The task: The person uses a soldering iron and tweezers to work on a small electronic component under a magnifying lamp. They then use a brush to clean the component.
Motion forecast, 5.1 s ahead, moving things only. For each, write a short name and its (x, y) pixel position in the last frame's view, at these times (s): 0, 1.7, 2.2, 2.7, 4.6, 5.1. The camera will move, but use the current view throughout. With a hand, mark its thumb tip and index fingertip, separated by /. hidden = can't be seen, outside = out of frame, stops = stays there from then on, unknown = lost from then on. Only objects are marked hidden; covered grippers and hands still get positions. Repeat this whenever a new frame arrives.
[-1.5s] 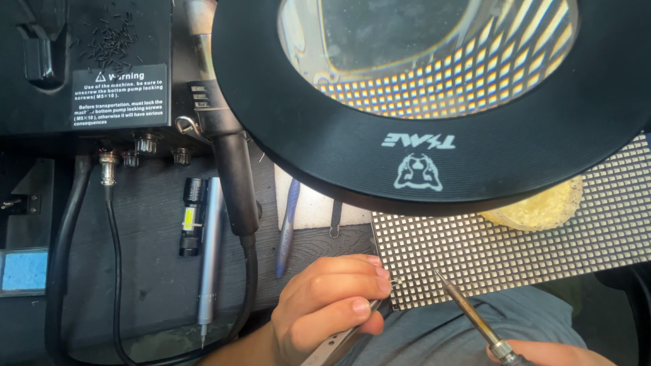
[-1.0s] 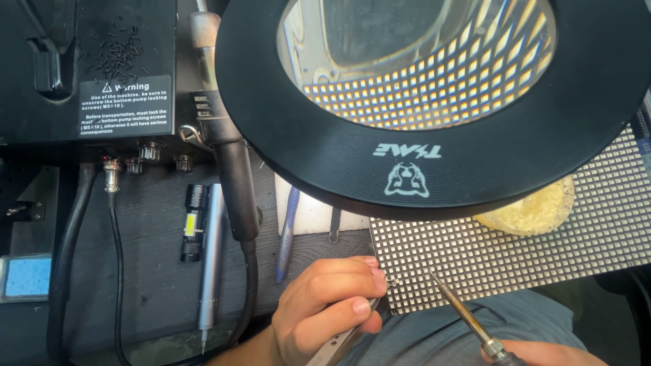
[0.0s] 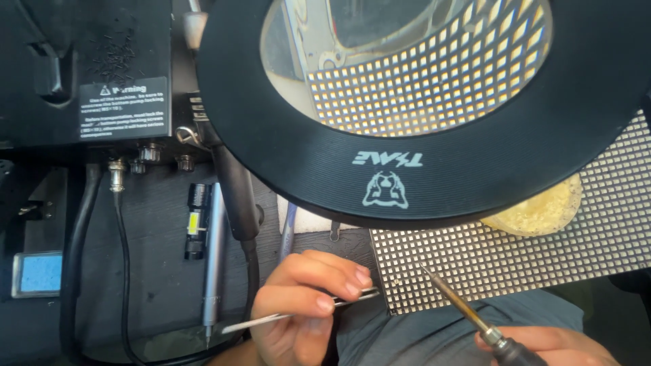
black-handled soldering iron: (491, 337) outside outside stops
silver metal tweezers: (300, 311) outside outside outside outside outside
left hand: (318, 312)/(322, 309) outside outside outside outside outside
right hand: outside/(487, 336) (235, 295)/(215, 269) unknown

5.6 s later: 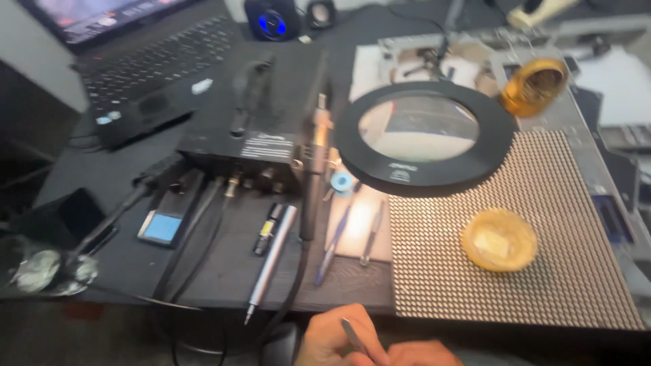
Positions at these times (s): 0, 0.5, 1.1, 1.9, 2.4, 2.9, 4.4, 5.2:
silver metal tweezers: (358, 344) (354, 282) (363, 286) (368, 290) (371, 291) (368, 290) stops
left hand: (360, 359)/(382, 361) (362, 290)/(364, 279) (378, 290)/(374, 283) (386, 293)/(380, 287) (390, 294)/(384, 288) (388, 294)/(381, 291) stops

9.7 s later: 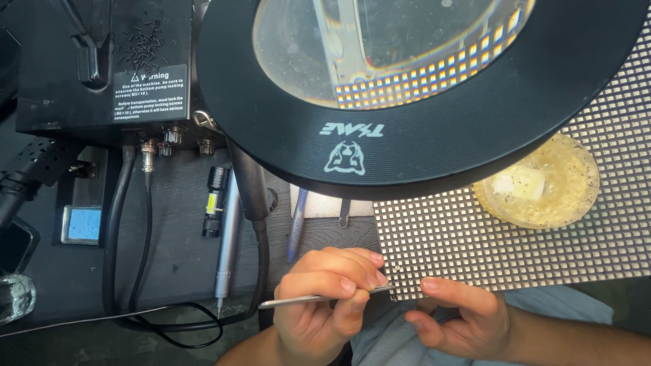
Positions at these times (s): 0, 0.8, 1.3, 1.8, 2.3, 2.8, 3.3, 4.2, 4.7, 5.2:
silver metal tweezers: (327, 297) (325, 299) (327, 299) (338, 286) stops
left hand: (359, 293)/(346, 290) (357, 295)/(343, 293) (359, 295)/(348, 294) (367, 291)/(365, 280) (374, 288)/(370, 279) (368, 287)/(368, 281) (370, 287)/(368, 284) (371, 290)/(371, 284) (371, 288)/(370, 283) (367, 286)/(364, 280)

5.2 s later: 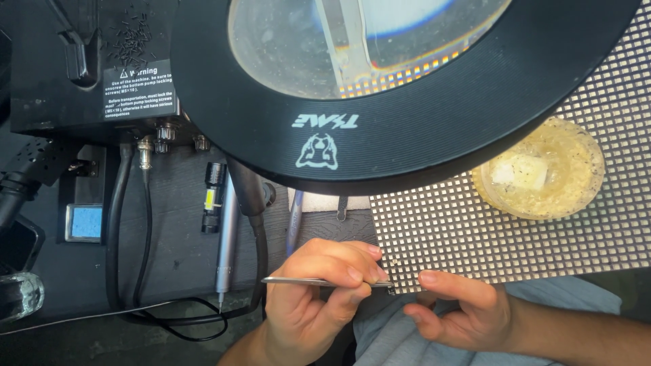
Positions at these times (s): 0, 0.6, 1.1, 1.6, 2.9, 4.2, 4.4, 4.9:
silver metal tweezers: (328, 283) (327, 281) (325, 282) (326, 290) hidden (322, 324) (323, 324) (321, 317)
left hand: (357, 286)/(354, 280) (359, 284)/(356, 280) (356, 286)/(354, 280) (356, 292)/(355, 286) outside (347, 329)/(352, 315) (350, 329)/(356, 313) (348, 320)/(351, 308)
right hand: (413, 309)/(431, 281) (412, 306)/(432, 281) (412, 307)/(430, 281) (413, 309)/(431, 281) outside/(399, 357) (412, 365)/(397, 350) (412, 361)/(421, 334) (414, 339)/(430, 304)

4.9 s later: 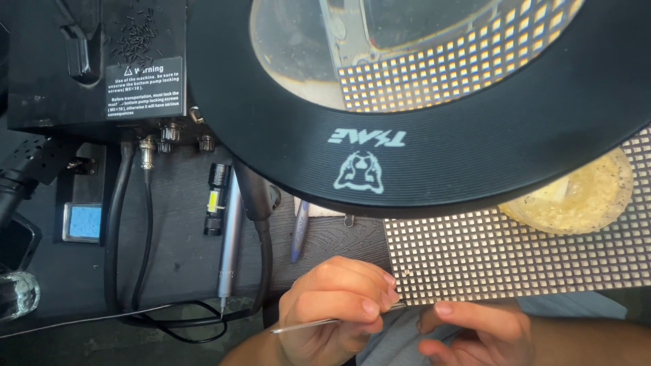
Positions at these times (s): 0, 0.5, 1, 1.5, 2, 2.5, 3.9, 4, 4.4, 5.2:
silver metal tweezers: (339, 319) (334, 316) (334, 317) (333, 319) (347, 313) (353, 309) (349, 302) stops
left hand: (368, 323)/(369, 311) (363, 320)/(364, 308) (365, 321)/(367, 310) (365, 319)/(366, 308) (379, 314)/(380, 300) (383, 307)/(387, 297) stops

